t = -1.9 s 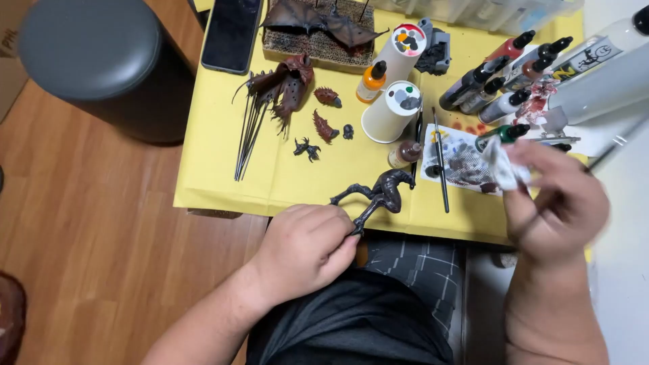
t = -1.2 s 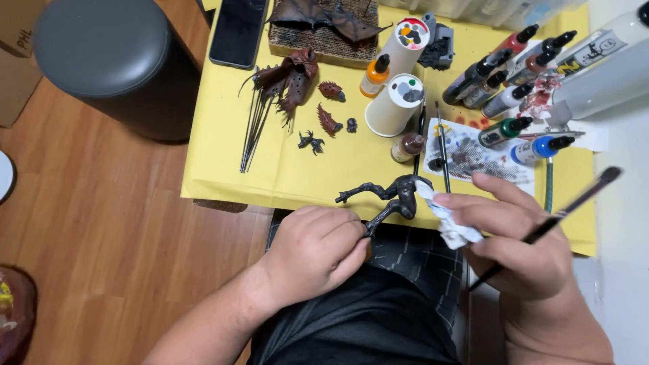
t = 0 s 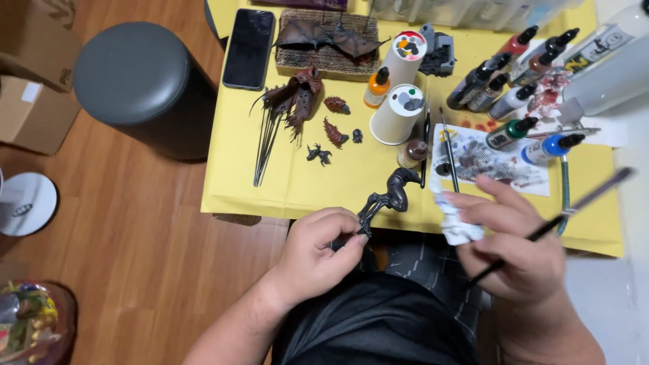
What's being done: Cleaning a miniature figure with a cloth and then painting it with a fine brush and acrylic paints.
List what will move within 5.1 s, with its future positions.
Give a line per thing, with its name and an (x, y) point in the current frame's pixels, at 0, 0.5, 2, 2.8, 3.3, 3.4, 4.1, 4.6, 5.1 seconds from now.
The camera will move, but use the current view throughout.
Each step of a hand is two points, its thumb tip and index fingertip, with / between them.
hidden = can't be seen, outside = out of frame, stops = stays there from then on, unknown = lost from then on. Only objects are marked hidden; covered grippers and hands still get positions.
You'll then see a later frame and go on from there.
dark grey miniature figure legs: (394, 191) (401, 186) (391, 194) (400, 179) (398, 179) (407, 183) (388, 166) (387, 186) (395, 183)
crumpled white cloth: (455, 220) (406, 221) (411, 206) (425, 210) (469, 236) (470, 220) (428, 246) (435, 208) (392, 221)
long black paintbrush: (551, 225) (472, 248) (473, 236) (477, 223) (560, 241) (562, 227) (486, 233) (501, 218) (431, 222)
left hand: (362, 235)/(355, 239) (368, 237)/(359, 244) (372, 231)/(366, 244) (362, 222)/(362, 226) (362, 219)/(361, 225) (370, 225)/(365, 234) (351, 206)/(357, 211) (359, 221)/(363, 231) (365, 220)/(367, 225)
right hand: (462, 238)/(484, 247) (413, 255)/(415, 248) (417, 237)/(415, 215) (430, 236)/(441, 245) (464, 253)/(504, 261) (455, 240)/(492, 249) (425, 258)/(445, 266) (438, 234)/(453, 240) (405, 244)/(401, 245)

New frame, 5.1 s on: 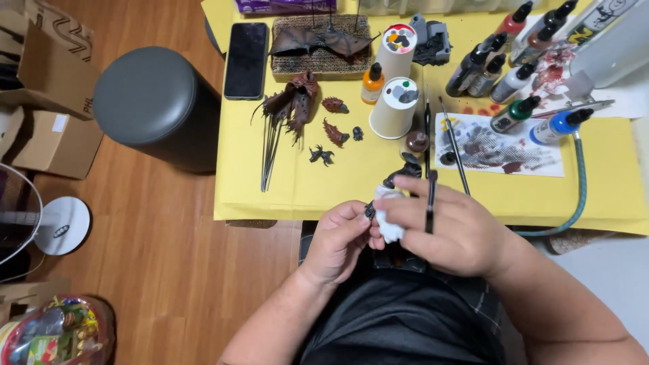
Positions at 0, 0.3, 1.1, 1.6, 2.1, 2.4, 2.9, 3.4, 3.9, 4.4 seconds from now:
dark grey miniature figure legs: (396, 177) (391, 171) (371, 161) (378, 163) (385, 165) (404, 191) (405, 190) (409, 197) stops
crumpled white cloth: (387, 215) (456, 182) (502, 165) (497, 158) (472, 156) (472, 156) (472, 156) (472, 156) hidden hidden
long black paintbrush: (430, 213) (545, 177) (559, 177) (553, 183) (570, 194) (611, 199) (528, 227) (476, 208) (449, 203) (471, 196)
left hand: (369, 217)/(371, 221) (360, 215)/(366, 221) (355, 207)/(359, 211) (359, 206)/(362, 211) (366, 210)/(371, 214) (373, 233)/(369, 231) (355, 215)/(358, 237) (359, 217)/(362, 239) (365, 218)/(366, 237) (358, 219)/(362, 237)
right hand: (405, 237)/(402, 239) (458, 202)/(493, 206) (526, 172)/(527, 174) (530, 170)/(528, 172) (550, 196)/(547, 182) (633, 227)/(623, 191) (489, 218)/(491, 211) (429, 199)/(435, 196) (412, 199)/(416, 197) (431, 191)/(441, 198)

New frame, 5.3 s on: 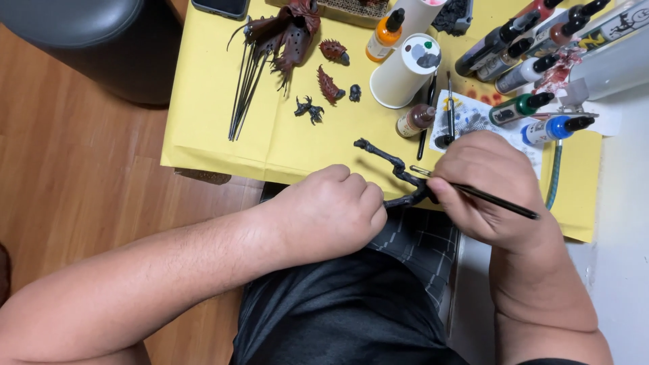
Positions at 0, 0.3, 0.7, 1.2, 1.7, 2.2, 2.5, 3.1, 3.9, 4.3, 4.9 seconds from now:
dark grey miniature figure legs: (416, 187) (419, 185) (420, 189) (419, 195) (415, 192) (421, 195) (417, 193) (418, 193) (412, 195) (419, 199) (402, 190)
long black paintbrush: (474, 192) (499, 200) (496, 185) (508, 174) (486, 172) (525, 38) (506, 34) (519, 145) (554, 131) (535, 186) (472, 187)
right hand: (433, 180)/(437, 184) (446, 185)/(444, 183) (447, 175)/(448, 180) (449, 165)/(450, 163) (429, 165)/(428, 165) (481, 28)/(472, 33) (465, 28)/(460, 33) (454, 135)/(451, 137) (529, 124)/(521, 136) (496, 176)/(488, 175) (417, 173)/(418, 179)

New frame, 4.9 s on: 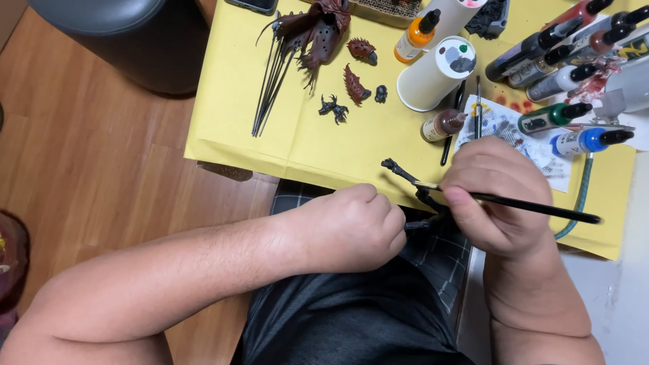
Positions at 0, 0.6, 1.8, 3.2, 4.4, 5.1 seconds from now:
dark grey miniature figure legs: (426, 198) (425, 198) (464, 214) (346, 117) (319, 125) (331, 116)
long black paintbrush: (507, 202) (504, 192) (572, 139) (533, 228) (504, 258) (507, 254)
left hand: (384, 220)/(374, 239) (380, 218)/(371, 237) (421, 238)/(387, 233) (341, 167)/(345, 166) (323, 167)/(334, 155) (327, 161)/(341, 156)
right hand: (449, 184)/(448, 189) (448, 184)/(442, 181) (496, 137)/(477, 142) (529, 218)/(507, 212) (459, 231)/(452, 216) (461, 226)/(454, 211)

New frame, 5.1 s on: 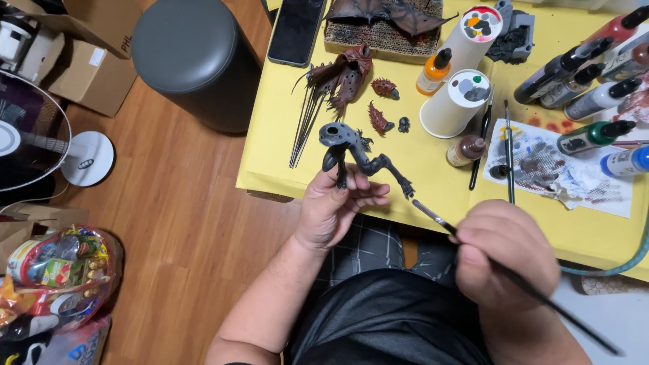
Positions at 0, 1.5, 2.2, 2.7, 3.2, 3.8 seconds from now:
dark grey miniature figure legs: (351, 148) (367, 143) (392, 134) (396, 129) (399, 132) (385, 132)
long black paintbrush: (515, 277) (520, 269) (489, 264) (461, 258) (453, 240) (547, 234)
left hand: (348, 187)/(361, 183) (357, 187)/(366, 184) (369, 188)/(378, 188) (371, 185)/(381, 184) (374, 186)/(383, 186) (364, 188)/(373, 185)
right hand: (465, 247)/(462, 233) (475, 239)/(474, 231) (456, 235)/(458, 226) (433, 229)/(430, 220) (427, 216)/(427, 213) (503, 206)/(488, 208)

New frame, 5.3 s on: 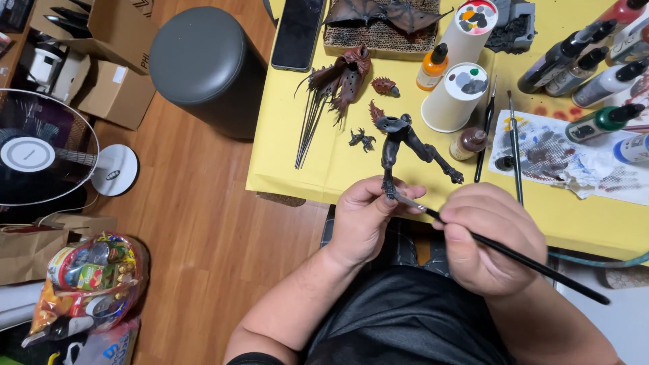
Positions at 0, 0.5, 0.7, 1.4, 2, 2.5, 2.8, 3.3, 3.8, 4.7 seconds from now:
dark grey miniature figure legs: (401, 137) (403, 139) (404, 143) (408, 146) (409, 147) (411, 146) (410, 142) (399, 132) (400, 132) (391, 125)
long black paintbrush: (502, 249) (520, 263) (513, 268) (485, 270) (465, 282) (453, 277) (472, 261) (502, 252) (479, 254) (490, 276)
left hand: (395, 196)/(401, 197) (400, 198)/(405, 197) (399, 197)/(402, 197) (401, 196)/(402, 198) (402, 197)/(405, 196) (402, 194)/(406, 193) (404, 196)/(403, 196) (395, 190)/(398, 187) (397, 191)/(404, 191) (389, 183)/(393, 190)
right hand: (452, 224)/(446, 215) (464, 236)/(461, 229) (458, 243)/(457, 234) (449, 249)/(447, 234) (434, 259)/(437, 243) (415, 240)/(416, 232) (436, 234)/(435, 228) (454, 226)/(457, 217) (443, 224)/(442, 217) (461, 263)/(464, 239)

